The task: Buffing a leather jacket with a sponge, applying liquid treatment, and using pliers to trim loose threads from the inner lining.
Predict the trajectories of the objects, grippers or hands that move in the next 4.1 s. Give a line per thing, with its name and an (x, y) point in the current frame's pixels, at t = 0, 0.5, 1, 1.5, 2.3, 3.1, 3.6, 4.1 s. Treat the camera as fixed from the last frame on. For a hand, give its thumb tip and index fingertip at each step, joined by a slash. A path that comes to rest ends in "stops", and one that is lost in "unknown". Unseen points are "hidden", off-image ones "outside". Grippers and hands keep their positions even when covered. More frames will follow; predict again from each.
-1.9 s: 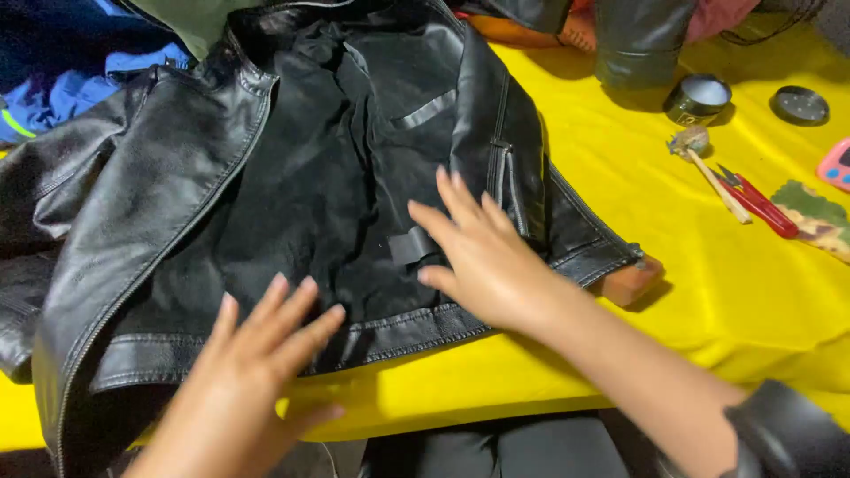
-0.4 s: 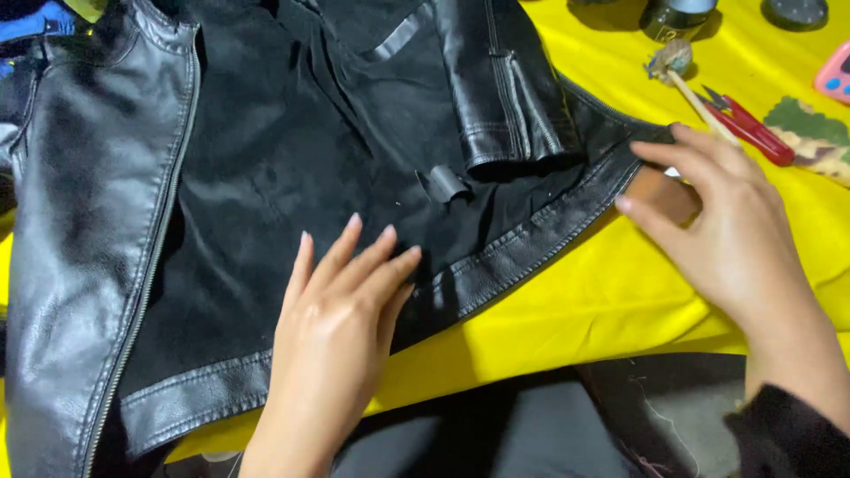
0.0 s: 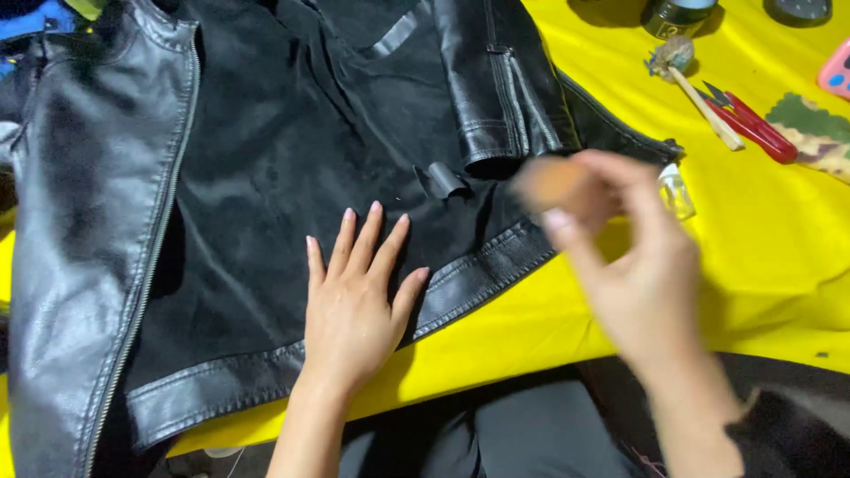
black leather jacket: (279, 175) (286, 186) (282, 155) (280, 167) stops
orange-brown sponge: (564, 190) (478, 258) (452, 183) (453, 229) (439, 223) (446, 228) (474, 210) (450, 218)
left hand: (424, 272)/(405, 217) (422, 261)/(403, 211) (409, 206)/(392, 168) (403, 247)/(398, 214) (397, 242)/(398, 216) (396, 240)/(400, 215) (392, 239)/(398, 216) (390, 236)/(399, 217)
right hand: (557, 220)/(581, 165) (467, 278)/(491, 242) (444, 202)/(455, 163) (440, 233)/(445, 183) (431, 248)/(456, 222) (446, 251)/(463, 232) (464, 231)/(490, 215) (442, 234)/(450, 203)

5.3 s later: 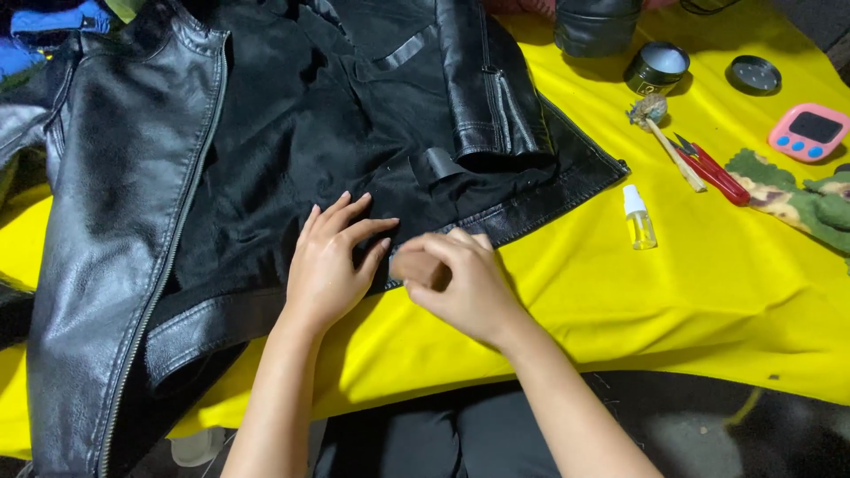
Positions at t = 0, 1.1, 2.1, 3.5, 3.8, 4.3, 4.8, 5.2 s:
orange-brown sponge: (417, 266) (421, 250) (518, 216) (440, 218) (409, 236) (362, 264) (493, 213) (439, 229)
left hand: (385, 243)/(396, 223) (385, 244)/(394, 222) (385, 243)/(395, 214) (327, 210)/(327, 171) (326, 208)/(328, 172) (315, 202)/(334, 178) (291, 195)/(337, 181) (314, 199)/(336, 181)
right hand: (407, 284)/(401, 253) (416, 274)/(409, 225) (505, 223)/(529, 201) (437, 225)/(449, 206) (409, 253)/(404, 224) (359, 286)/(353, 253) (486, 229)/(500, 210) (430, 248)/(437, 217)

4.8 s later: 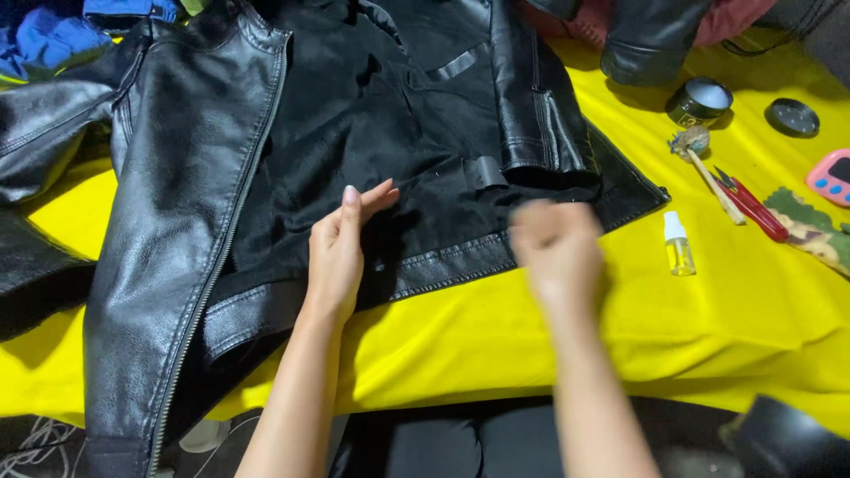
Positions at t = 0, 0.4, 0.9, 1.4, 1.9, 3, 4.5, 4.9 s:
orange-brown sponge: (534, 226) (482, 236) (412, 257) (584, 231) (411, 248) (465, 237) (615, 206) (578, 207)
small clear spray bottle with white cap: (677, 244) (677, 244) (677, 244) (677, 244) (677, 244) (739, 155) (730, 144) (730, 144)
left hand: (349, 188)/(390, 180) (368, 194)/(388, 180) (375, 200)/(390, 180) (376, 200)/(391, 180) (379, 205)/(397, 186) (406, 252)/(433, 230) (405, 242)/(422, 224) (406, 241)/(423, 223)
right hand: (526, 241)/(541, 224) (470, 254)/(480, 224) (404, 266)/(405, 250) (569, 237)/(592, 217) (415, 275)/(406, 252) (734, 164)/(749, 149) (605, 217)/(611, 201) (573, 227)/(582, 213)

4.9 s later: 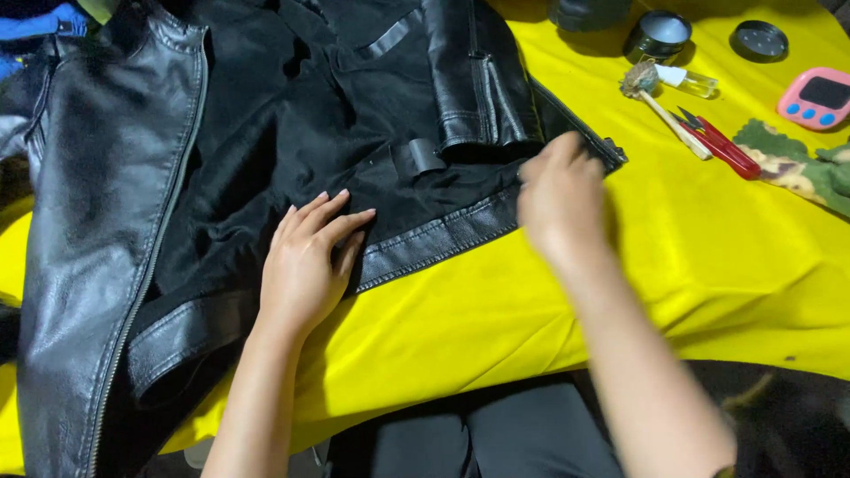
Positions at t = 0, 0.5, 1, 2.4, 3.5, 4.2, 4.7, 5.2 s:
orange-brown sponge: (537, 173) (426, 236) (617, 133) (370, 249) hidden hidden (514, 193) (426, 239)
left hand: (359, 236)/(374, 214) (350, 233)/(363, 210) (353, 234)/(360, 214) (346, 233)/(356, 210) (324, 207)/(336, 184) (330, 208)/(350, 198) (316, 203)/(338, 187) (320, 205)/(342, 195)
right hand: (535, 193)/(543, 177) (414, 258)/(424, 219) (594, 137)/(625, 111) (355, 267)/(366, 233) (390, 241)/(399, 205) (606, 129)/(606, 128) (493, 214)/(497, 177) (417, 251)/(426, 217)

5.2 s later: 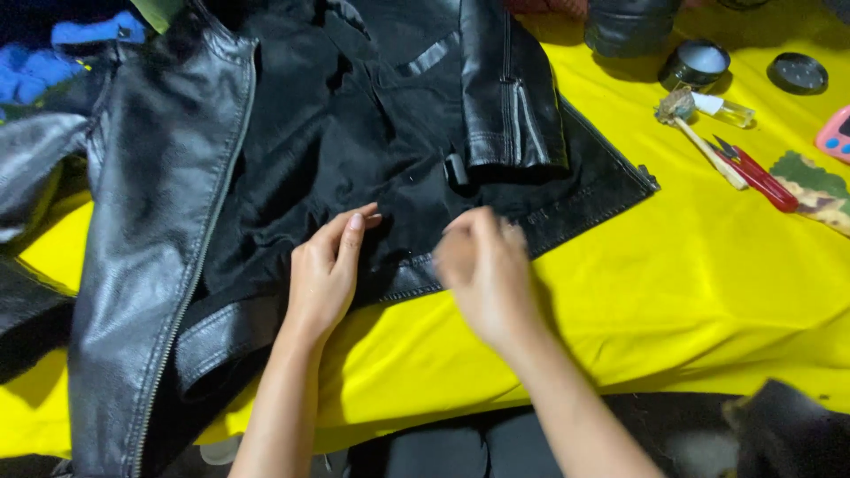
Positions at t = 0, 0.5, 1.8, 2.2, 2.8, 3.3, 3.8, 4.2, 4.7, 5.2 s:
black leather jacket: (325, 166) (325, 166) (315, 159) (347, 169) (361, 167) stops
orange-brown sponge: (456, 255) (469, 290) (554, 19) (652, 139) (742, 159) (413, 267) (518, 201) (473, 225) (454, 239) (455, 247)
left hand: (358, 218)/(376, 208) (410, 330)/(409, 295) (243, 271)/(259, 206) (352, 356)/(362, 284) (429, 342)/(417, 274) (391, 272)/(390, 227) (396, 278)/(391, 231) (381, 273)/(388, 231) (367, 252)/(378, 254) (400, 265)/(391, 220)
right hand: (445, 266)/(456, 234) (478, 272)/(463, 266) outside (664, 113)/(637, 114) (758, 129)/(725, 136) (388, 279)/(408, 252) (517, 211)/(538, 185) (454, 236)/(487, 218) (436, 249)/(460, 231) (438, 264)/(454, 238)

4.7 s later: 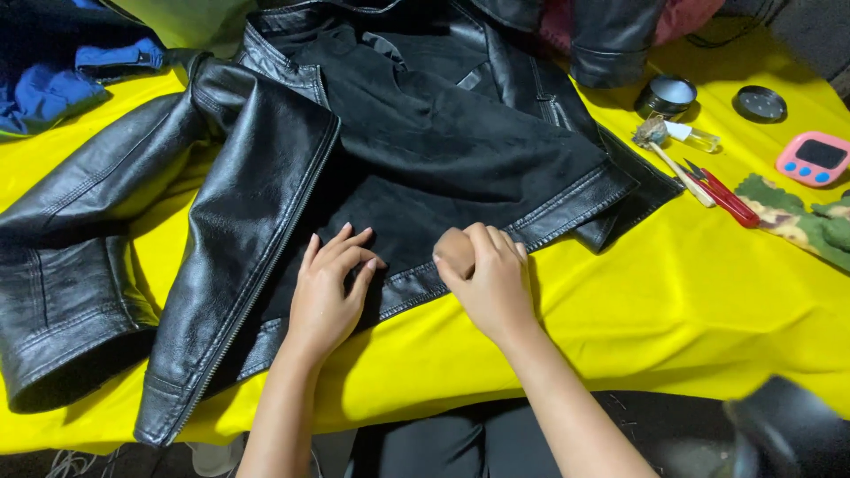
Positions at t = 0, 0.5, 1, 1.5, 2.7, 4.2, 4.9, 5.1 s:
orange-brown sponge: (454, 252) (455, 260) (455, 233) (531, 218) (405, 285) (427, 254) (525, 216) (416, 266)
left hand: (374, 264)/(384, 266) (405, 276)/(396, 234) (412, 252)/(401, 211) (407, 249)/(398, 210) (385, 239)/(395, 209) (384, 237)/(394, 214) (361, 248)/(390, 214) (360, 252)/(391, 215)
right hand: (437, 262)/(460, 244) (440, 275)/(454, 252) (442, 245)/(456, 227) (518, 225)/(538, 205) (407, 306)/(397, 266) (430, 253)/(421, 263) (515, 225)/(521, 200) (417, 270)/(411, 273)

